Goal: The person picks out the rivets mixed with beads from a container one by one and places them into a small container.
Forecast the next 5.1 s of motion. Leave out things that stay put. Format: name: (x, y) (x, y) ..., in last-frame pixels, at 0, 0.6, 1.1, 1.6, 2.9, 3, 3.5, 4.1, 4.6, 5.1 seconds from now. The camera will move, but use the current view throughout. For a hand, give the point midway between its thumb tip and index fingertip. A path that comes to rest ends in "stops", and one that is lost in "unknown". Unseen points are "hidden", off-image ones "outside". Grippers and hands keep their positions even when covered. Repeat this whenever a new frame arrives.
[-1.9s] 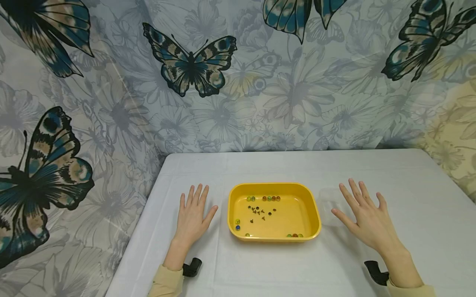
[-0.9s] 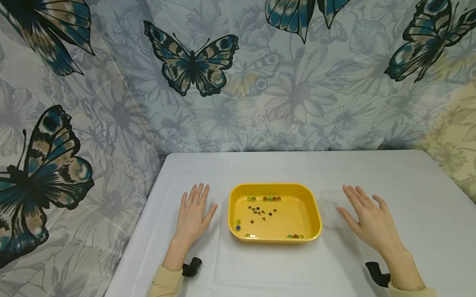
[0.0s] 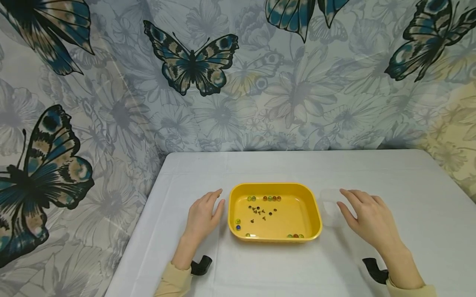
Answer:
left hand: (229, 197) (234, 199) stops
right hand: (348, 198) (338, 198) (329, 197) (324, 198) (303, 197) (302, 197) (297, 197) (292, 198) (289, 199) (285, 202)

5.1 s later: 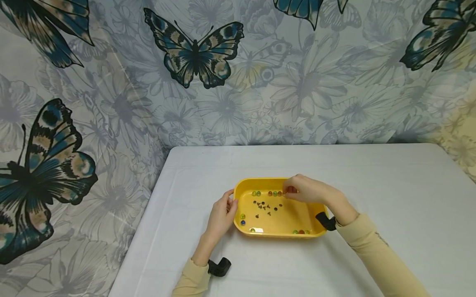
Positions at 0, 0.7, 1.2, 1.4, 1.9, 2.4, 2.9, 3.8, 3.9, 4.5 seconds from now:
right hand: (291, 198) (290, 202) (289, 204) stops

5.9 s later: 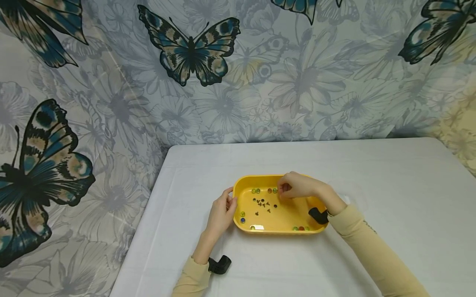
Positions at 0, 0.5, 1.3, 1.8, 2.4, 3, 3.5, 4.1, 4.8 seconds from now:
right hand: (287, 197) (288, 195) (299, 187) (310, 185) (325, 187) (338, 190) (343, 194) (346, 193) (344, 190)

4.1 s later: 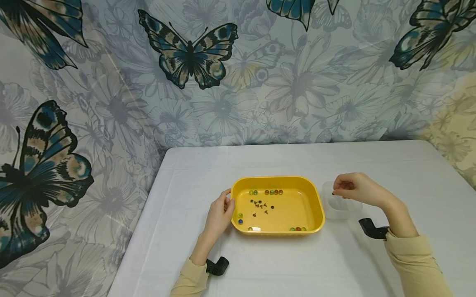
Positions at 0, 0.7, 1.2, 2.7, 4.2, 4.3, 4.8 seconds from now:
right hand: (341, 194) (340, 190) (334, 187) (302, 183) (280, 193) stops

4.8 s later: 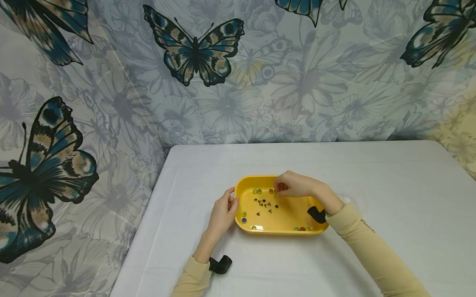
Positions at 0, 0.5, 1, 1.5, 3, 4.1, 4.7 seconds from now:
right hand: (284, 196) (284, 199) (283, 202) (283, 204) (283, 208) stops

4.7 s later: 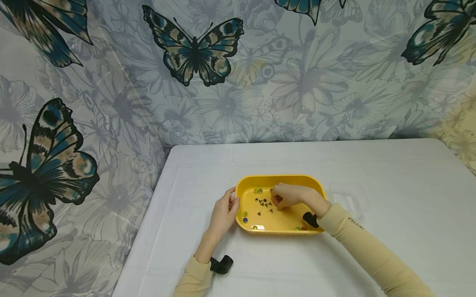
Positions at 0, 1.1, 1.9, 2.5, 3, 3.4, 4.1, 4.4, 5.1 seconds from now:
right hand: (285, 209) (285, 207) (288, 201) (290, 197) (295, 194) (300, 193) (311, 191) (315, 191) (328, 191)

